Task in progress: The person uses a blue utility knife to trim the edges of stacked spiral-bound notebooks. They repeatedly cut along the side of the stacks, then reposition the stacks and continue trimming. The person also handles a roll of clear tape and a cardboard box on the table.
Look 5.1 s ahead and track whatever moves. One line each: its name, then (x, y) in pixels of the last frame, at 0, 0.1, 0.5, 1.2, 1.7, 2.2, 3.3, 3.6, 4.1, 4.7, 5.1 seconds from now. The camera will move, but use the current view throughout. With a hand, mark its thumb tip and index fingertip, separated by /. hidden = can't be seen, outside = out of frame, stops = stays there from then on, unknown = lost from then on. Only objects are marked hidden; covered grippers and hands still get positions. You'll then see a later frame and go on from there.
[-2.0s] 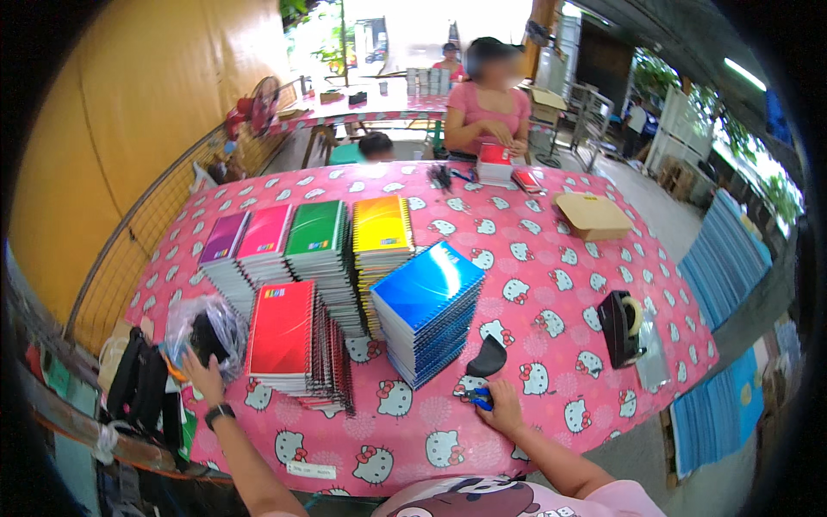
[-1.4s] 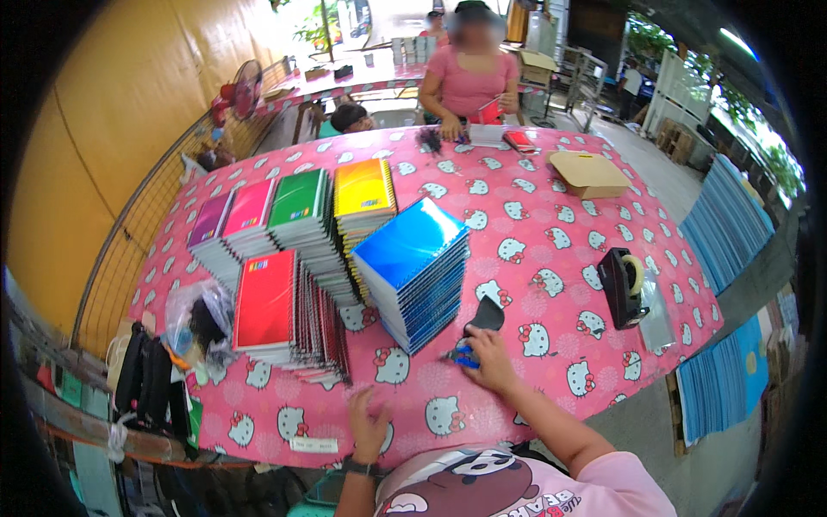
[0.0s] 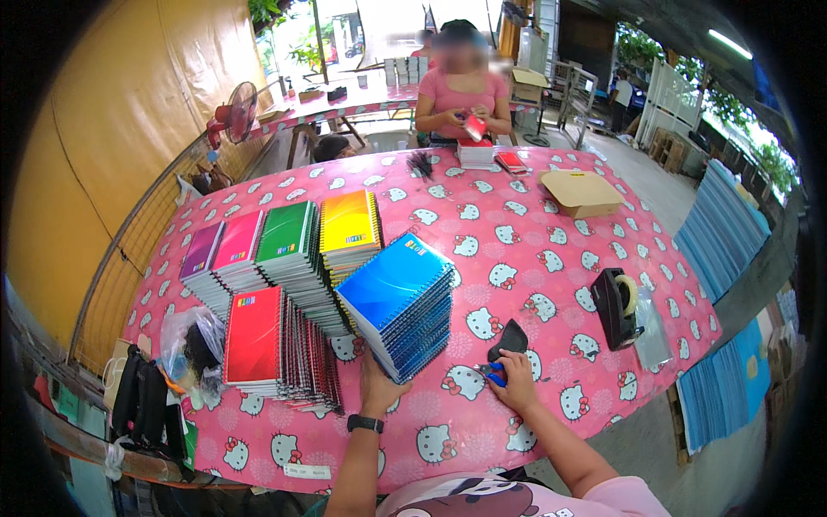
blue-handled cutting pliers: (491, 372) (494, 375) (495, 375) (490, 381) (490, 378) (501, 368) (414, 356) (413, 354) (418, 358) (418, 371) (416, 364)
left hand: (411, 380)/(370, 338) (410, 382)/(371, 339) (411, 378)/(368, 338) (409, 378)/(368, 337) (410, 378)/(368, 339) (411, 381)/(366, 338) (429, 308)/(388, 241) stops
right hand: (492, 380)/(499, 362) (492, 382)/(500, 363) (495, 383)/(504, 362) (492, 390)/(498, 367) (492, 388)/(498, 368) (490, 375)/(493, 365) (424, 374)/(421, 338) (421, 368)/(416, 334) (423, 377)/(423, 338) (426, 372)/(413, 363) (421, 378)/(422, 341)

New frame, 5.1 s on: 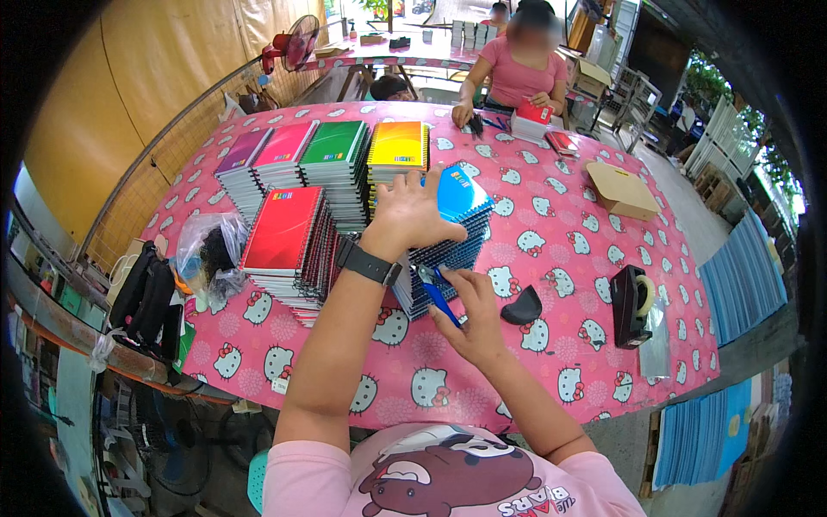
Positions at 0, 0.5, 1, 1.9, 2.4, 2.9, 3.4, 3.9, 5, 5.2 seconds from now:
blue-handled cutting pliers: (435, 292) (435, 293) (441, 297) (434, 298) (440, 316) (447, 341) (437, 301) (437, 311) stops
right hand: (437, 308)/(447, 270) (437, 309)/(447, 272) (435, 310)/(437, 286) (437, 314)/(445, 279) (440, 314)/(429, 303) (449, 338)/(434, 333) (434, 317)/(436, 284) (434, 319)/(429, 296) (439, 315)/(429, 298) (435, 321)/(438, 291)

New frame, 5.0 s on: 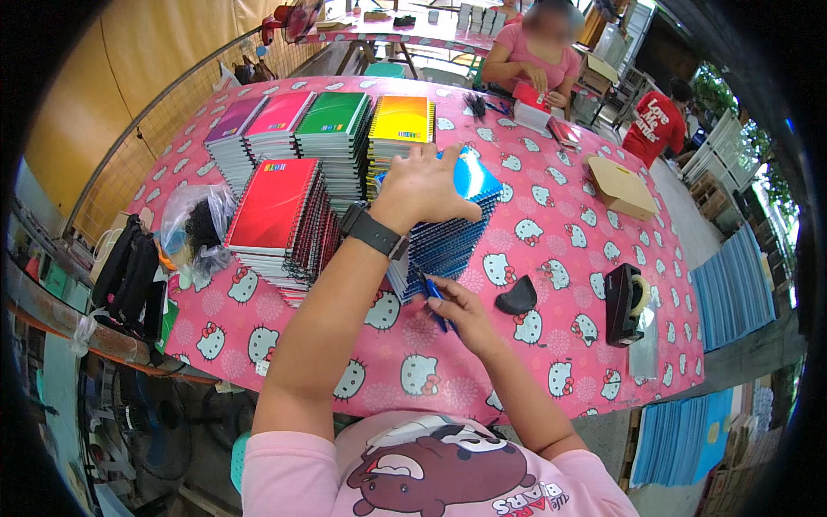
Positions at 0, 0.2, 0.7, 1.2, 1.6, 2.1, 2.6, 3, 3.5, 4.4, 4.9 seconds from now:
blue-handled cutting pliers: (433, 296) (434, 297) (432, 303) (435, 301) (434, 299) (431, 308) (429, 304) (433, 308) (428, 305) (429, 310) (430, 316)
right hand: (434, 301)/(423, 283) (429, 307)/(434, 276) (433, 305)/(422, 288) (427, 309)/(427, 284) (429, 313)/(435, 281) (435, 305)/(420, 294) (426, 314)/(431, 284) (431, 310)/(425, 293) (426, 315)/(429, 286) (425, 320)/(431, 293) (431, 309)/(420, 301)

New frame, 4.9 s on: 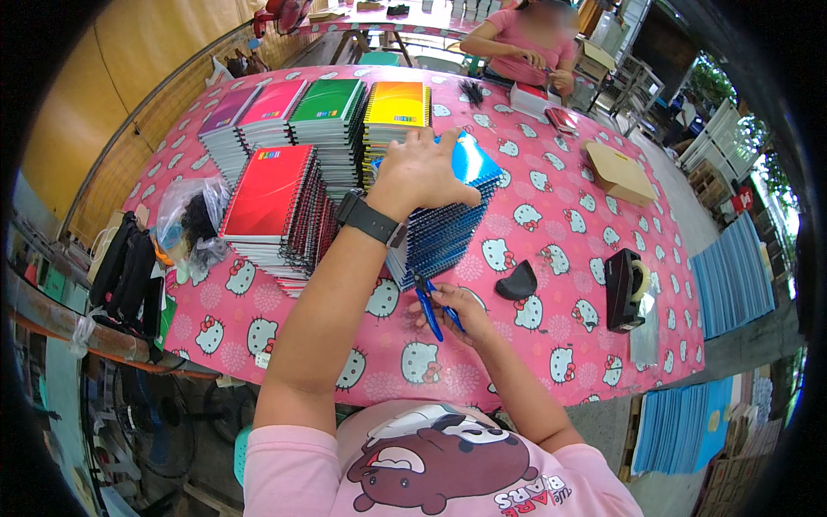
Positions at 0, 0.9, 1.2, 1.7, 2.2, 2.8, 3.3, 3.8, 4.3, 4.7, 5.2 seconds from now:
blue-handled cutting pliers: (430, 302) (432, 299) (433, 298) (428, 301) (435, 310) (456, 309) stops
left hand: (471, 199)/(450, 129) (471, 199)/(450, 129) (471, 200)/(450, 129) (471, 199)/(449, 129) (470, 199)/(451, 128) (472, 205)/(446, 129) (468, 204)/(455, 130) (482, 181)/(454, 127) (448, 148)/(449, 130) (435, 167)/(444, 149) (439, 188)/(406, 137)
right hand: (431, 295)/(420, 288) (427, 307)/(430, 280) (427, 305)/(426, 286) (424, 310)/(429, 281) (438, 310)/(428, 297) (469, 300)/(439, 296) stops

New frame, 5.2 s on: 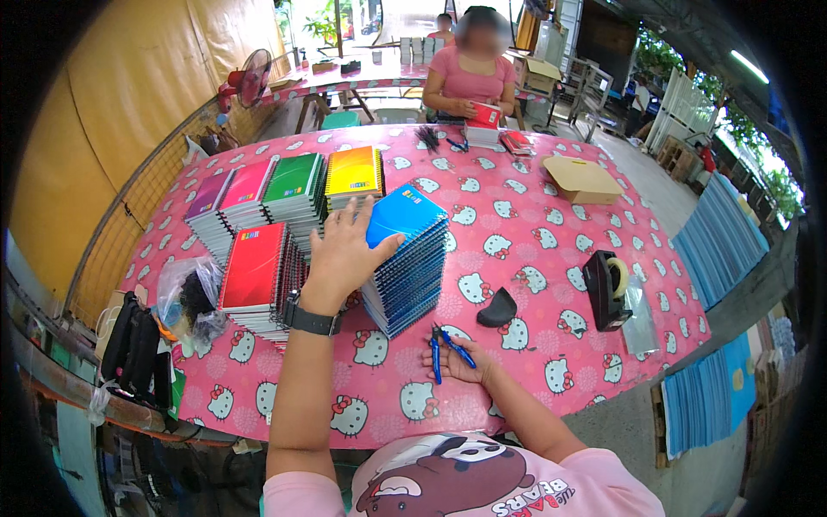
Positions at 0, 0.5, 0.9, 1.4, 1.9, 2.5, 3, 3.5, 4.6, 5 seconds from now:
left hand: (399, 241)/(363, 200) (402, 222)/(398, 204) (427, 245)/(396, 190) (422, 251)/(392, 181) (427, 249)/(414, 188) (424, 248)/(391, 186) (422, 253)/(395, 183) (422, 251)/(396, 184) (422, 255)/(398, 189) (413, 251)/(390, 186)

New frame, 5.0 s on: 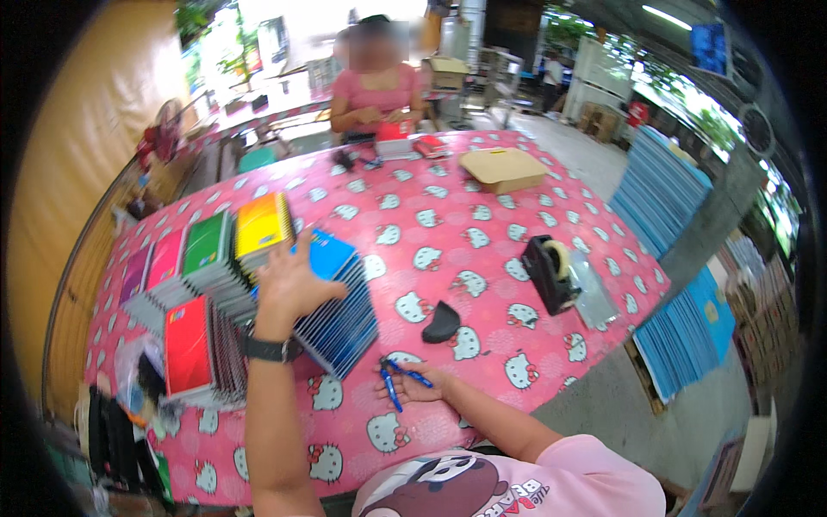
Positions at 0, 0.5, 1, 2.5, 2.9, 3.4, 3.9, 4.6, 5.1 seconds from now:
blue-handled cutting pliers: (397, 379) (398, 377) (394, 375) (401, 375) (375, 390) (371, 380) stops
right hand: (401, 362)/(375, 371) (400, 362)/(375, 370) (398, 361)/(375, 369) (409, 361)/(385, 368) (380, 405)/(368, 379) (374, 391)/(365, 367) stops

